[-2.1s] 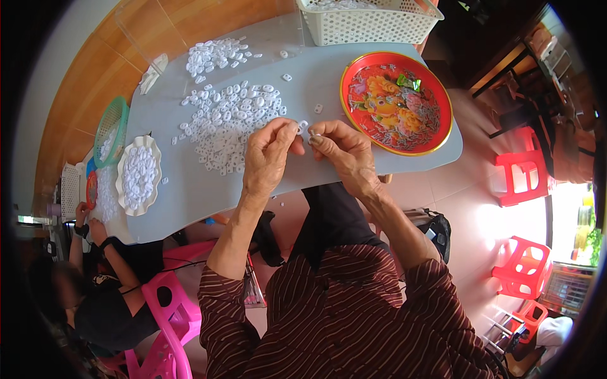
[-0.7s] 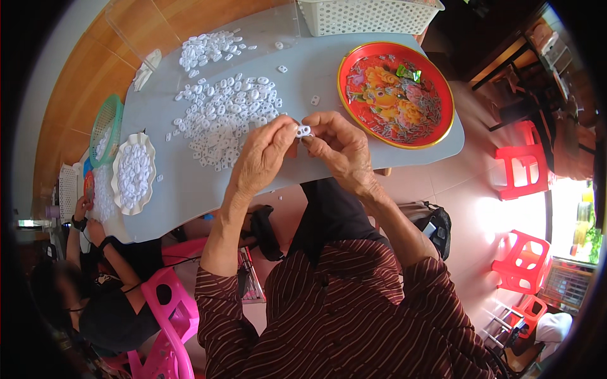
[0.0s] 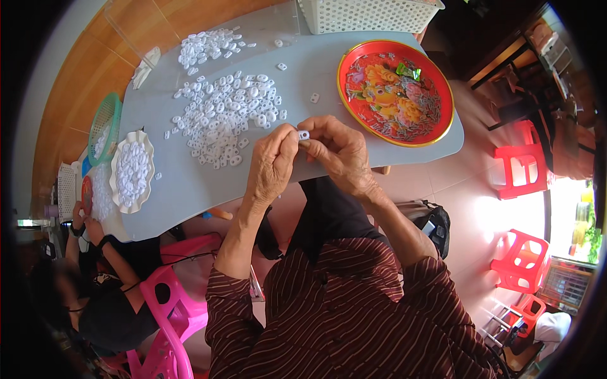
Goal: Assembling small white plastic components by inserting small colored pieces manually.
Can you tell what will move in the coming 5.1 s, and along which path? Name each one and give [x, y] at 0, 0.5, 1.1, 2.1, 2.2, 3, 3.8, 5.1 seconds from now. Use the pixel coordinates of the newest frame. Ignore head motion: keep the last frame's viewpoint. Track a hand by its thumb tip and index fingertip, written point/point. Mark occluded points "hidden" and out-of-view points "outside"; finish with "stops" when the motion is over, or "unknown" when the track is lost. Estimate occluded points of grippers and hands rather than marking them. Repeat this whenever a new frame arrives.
white plastic base plate: hidden hidden hidden hidden hidden hidden [285, 126] [294, 141]
left hand: [292, 132]/[291, 142] [290, 131]/[289, 139] [295, 137]/[294, 146] [289, 147]/[293, 152] [290, 146]/[294, 151] [291, 143]/[294, 149] [284, 128]/[288, 128] [289, 142]/[290, 138]
right hand: [304, 143]/[301, 128] [299, 149]/[304, 135] [302, 148]/[307, 140] [321, 41]/[316, 47] [310, 55]/[305, 58] [293, 116]/[295, 115] [295, 126]/[294, 124] [381, 101]/[382, 96]

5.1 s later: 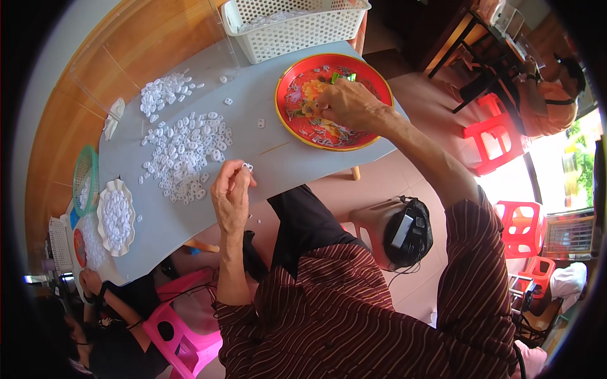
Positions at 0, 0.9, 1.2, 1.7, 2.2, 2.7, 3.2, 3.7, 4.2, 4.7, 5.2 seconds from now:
white plastic base plate: [249, 167] [244, 169] [246, 167] [248, 167] [251, 167] [247, 167] [243, 165] [243, 163] [242, 163] [261, 139] [265, 145]
left hand: [244, 168]/[245, 165] [240, 170]/[244, 171] [242, 169]/[246, 169] [244, 168]/[249, 170] [247, 169]/[250, 170] [245, 170]/[247, 171] [236, 169]/[238, 166] [209, 159]/[206, 153] [222, 153]/[220, 150] [233, 152]/[235, 143] [262, 160]/[260, 152]
right hand: [324, 113]/[325, 108] [258, 156]/[257, 155] [250, 157]/[249, 150] [250, 159]/[251, 153] [251, 161]/[251, 157] [247, 160]/[252, 162] [245, 155]/[247, 163] [247, 162]/[248, 162] [245, 163]/[247, 163] [265, 141]/[262, 142] [267, 149]/[267, 149]

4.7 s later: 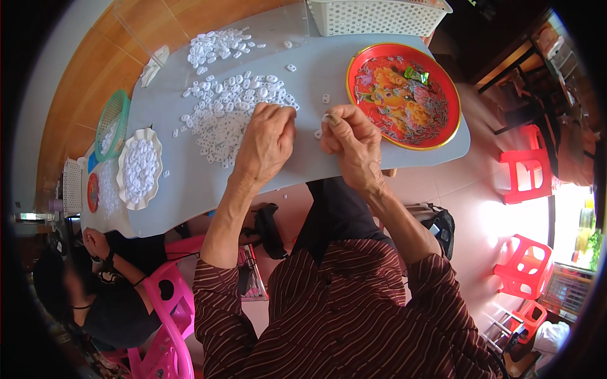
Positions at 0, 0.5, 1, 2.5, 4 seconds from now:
white plastic base plate: [326, 117] [329, 123] [307, 137] [306, 140] [309, 141]
white oval plastic cap: [318, 134] [308, 132] [299, 130] [306, 138] [310, 141]
left hand: [288, 123]/[293, 115] [317, 139]/[317, 130] [292, 123]/[296, 135] [295, 130]/[293, 140] [298, 135]/[294, 143]
right hand: [331, 119]/[326, 120] [331, 128]/[329, 128] [311, 140]/[310, 127] [302, 151]/[306, 132] [306, 148]/[313, 139]

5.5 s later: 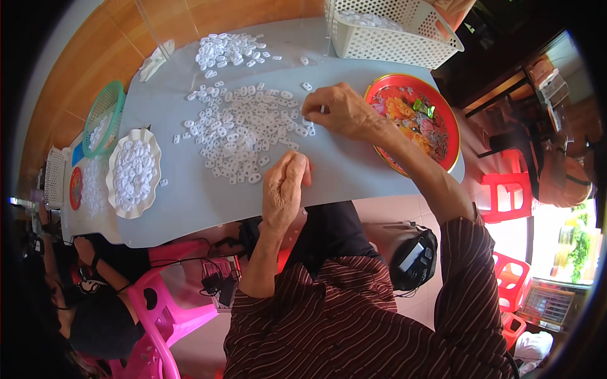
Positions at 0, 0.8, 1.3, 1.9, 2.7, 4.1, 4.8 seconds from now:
white plastic base plate: hidden hidden hidden hidden [312, 143] [319, 157] [322, 158]
left hand: [300, 154]/[307, 173] [298, 133]/[311, 147] [310, 144]/[322, 149] [310, 160]/[320, 169] [304, 140]/[314, 151] [315, 158]/[316, 160] [317, 159]/[318, 162]
right hand: [312, 112]/[308, 106] [316, 142]/[313, 136] [329, 120]/[325, 115] [319, 119]/[317, 116] [329, 145]/[322, 140] [399, 128]/[396, 125] [397, 127]/[403, 122]

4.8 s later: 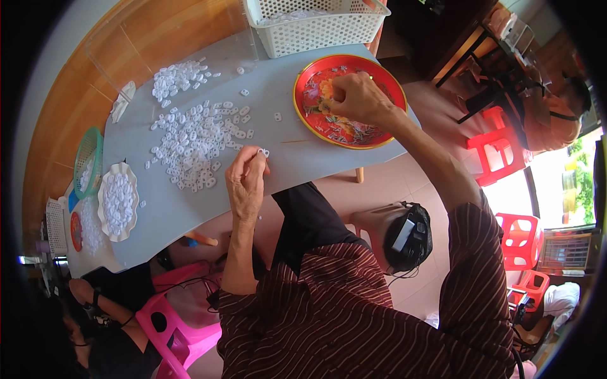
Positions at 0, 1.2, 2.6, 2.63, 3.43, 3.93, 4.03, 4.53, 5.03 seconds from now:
white plastic base plate: [265, 153] [256, 158] [255, 159] [256, 158] [256, 155] [254, 156] [251, 153] [257, 147] [256, 150]
left hand: [260, 154]/[263, 157] [252, 159]/[255, 162] [252, 160]/[254, 166] [252, 160]/[253, 165] [253, 157]/[255, 160] [252, 158]/[255, 161] [250, 158]/[253, 162] [235, 144]/[239, 131] [239, 138]/[237, 136]
right hand: [335, 106]/[340, 100] [258, 148]/[253, 138] [253, 152]/[259, 153] [252, 152]/[258, 153] [254, 148]/[259, 152] [253, 148]/[256, 153] [251, 147]/[256, 154] [260, 145]/[260, 148] [258, 148]/[259, 150]

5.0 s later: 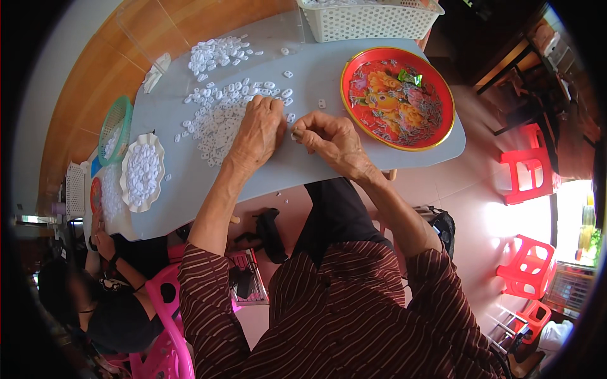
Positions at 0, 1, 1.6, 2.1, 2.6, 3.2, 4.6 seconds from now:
left hand: [277, 120]/[276, 118] [294, 125]/[296, 141] [284, 124]/[292, 137] [282, 122]/[289, 135] [291, 128]/[291, 135] [285, 130]/[286, 137] [287, 129]/[291, 137]
right hand: [298, 134]/[298, 136] [305, 128]/[301, 130] [304, 132]/[304, 122] [304, 134]/[303, 123] [304, 134]/[300, 121] [297, 148]/[297, 128] [301, 135]/[299, 127]

